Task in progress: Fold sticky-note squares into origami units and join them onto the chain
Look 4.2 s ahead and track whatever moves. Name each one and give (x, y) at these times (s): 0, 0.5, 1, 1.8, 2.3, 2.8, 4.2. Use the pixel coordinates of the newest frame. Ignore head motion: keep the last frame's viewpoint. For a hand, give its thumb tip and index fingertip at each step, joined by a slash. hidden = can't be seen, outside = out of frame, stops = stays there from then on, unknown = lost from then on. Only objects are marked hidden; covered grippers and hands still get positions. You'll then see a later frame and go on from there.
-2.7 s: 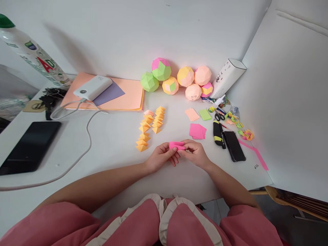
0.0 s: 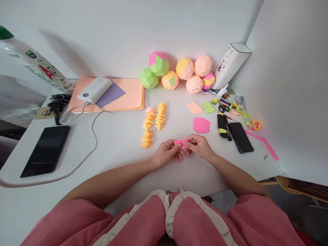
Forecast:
left hand: (183, 144)/(181, 148) (184, 147)/(183, 151) (184, 147)/(182, 152) (182, 145)/(179, 149) (184, 147)/(180, 151) (175, 137)/(179, 140) (181, 143)/(180, 143)

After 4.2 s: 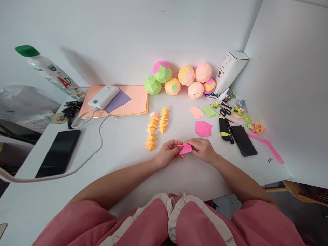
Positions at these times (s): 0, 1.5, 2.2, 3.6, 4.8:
folded pink sticky note: (186, 149) (183, 142) (183, 141) (182, 143) (183, 147)
left hand: (183, 146)/(182, 146) (185, 148)/(185, 149) (184, 147)/(184, 150) (185, 147)/(183, 149) (184, 153)/(183, 153)
right hand: (192, 146)/(184, 143) (187, 146)/(188, 148) (187, 146)/(188, 149) (185, 146)/(188, 151) (185, 152)/(184, 152)

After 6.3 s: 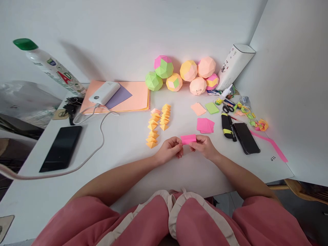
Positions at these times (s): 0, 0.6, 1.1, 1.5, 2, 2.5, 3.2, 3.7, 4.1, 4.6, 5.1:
left hand: (184, 144)/(180, 146) (184, 142)/(183, 143) (184, 143)/(183, 144) (187, 148)/(184, 147) (182, 137)/(180, 143) (182, 138)/(180, 143) (181, 136)/(177, 143) (184, 140)/(182, 145) (187, 146)/(185, 146) stops
right hand: (190, 143)/(191, 147) (187, 145)/(185, 147) (189, 142)/(191, 143) (185, 150)/(189, 148) (188, 143)/(189, 146) (188, 143)/(188, 140) (187, 149)/(184, 140) (188, 145)/(187, 146) stops

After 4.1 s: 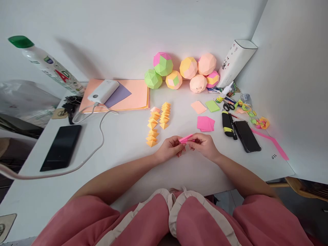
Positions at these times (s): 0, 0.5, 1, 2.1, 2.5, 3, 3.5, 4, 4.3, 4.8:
left hand: (187, 144)/(185, 144) (187, 144)/(186, 144) (187, 145)/(186, 145) (187, 145)/(185, 145) (186, 144)/(185, 145) (187, 145)/(185, 146) (187, 144)/(184, 147) (185, 148)/(183, 149) (185, 151)/(183, 151) (183, 153)/(182, 151)
right hand: (188, 143)/(188, 143) (188, 143)/(188, 144) (188, 142)/(189, 144) (189, 139)/(188, 143) (189, 139)/(187, 143) (188, 140)/(187, 143) (188, 140)/(187, 144) (187, 145)/(187, 147) (189, 150)/(188, 149) (190, 151)/(188, 150)

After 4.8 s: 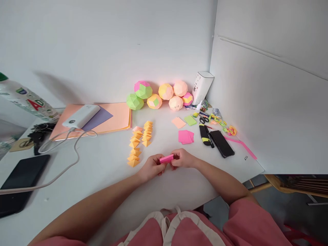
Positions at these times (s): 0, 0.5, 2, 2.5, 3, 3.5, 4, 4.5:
folded pink sticky note: (167, 159) (165, 158) (166, 151) (169, 155) (169, 160) (167, 159) (166, 157) (165, 157)
left hand: (165, 167)/(164, 165) (167, 166)/(164, 165) (165, 154)/(156, 155) (167, 154)/(167, 162) (167, 157)/(166, 155) (164, 155)/(165, 152) (167, 159)/(168, 151) (167, 159)/(170, 154)
right hand: (172, 164)/(171, 163) (167, 160)/(169, 161) (173, 153)/(167, 153) (169, 154)/(170, 155) (166, 159)/(166, 153) (168, 156)/(169, 158) (168, 156)/(169, 157) (169, 155)/(170, 154)

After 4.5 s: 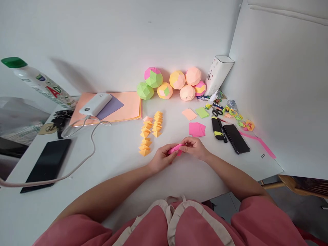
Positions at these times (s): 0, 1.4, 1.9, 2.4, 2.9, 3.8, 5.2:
folded pink sticky note: (176, 149) (177, 151) (177, 149) (179, 151) (181, 153) (183, 151) (180, 157)
left hand: (178, 151)/(181, 147) (179, 152)/(181, 154) (179, 151)/(178, 154) (178, 150)/(177, 150) (178, 149)/(175, 150) (172, 144)/(170, 149) (177, 153)/(173, 155)
right hand: (180, 148)/(181, 147) (181, 148)/(181, 150) (179, 150)/(177, 148) (180, 149)/(176, 147) (180, 149)/(178, 151) (183, 146)/(181, 149) (181, 152)/(181, 155)

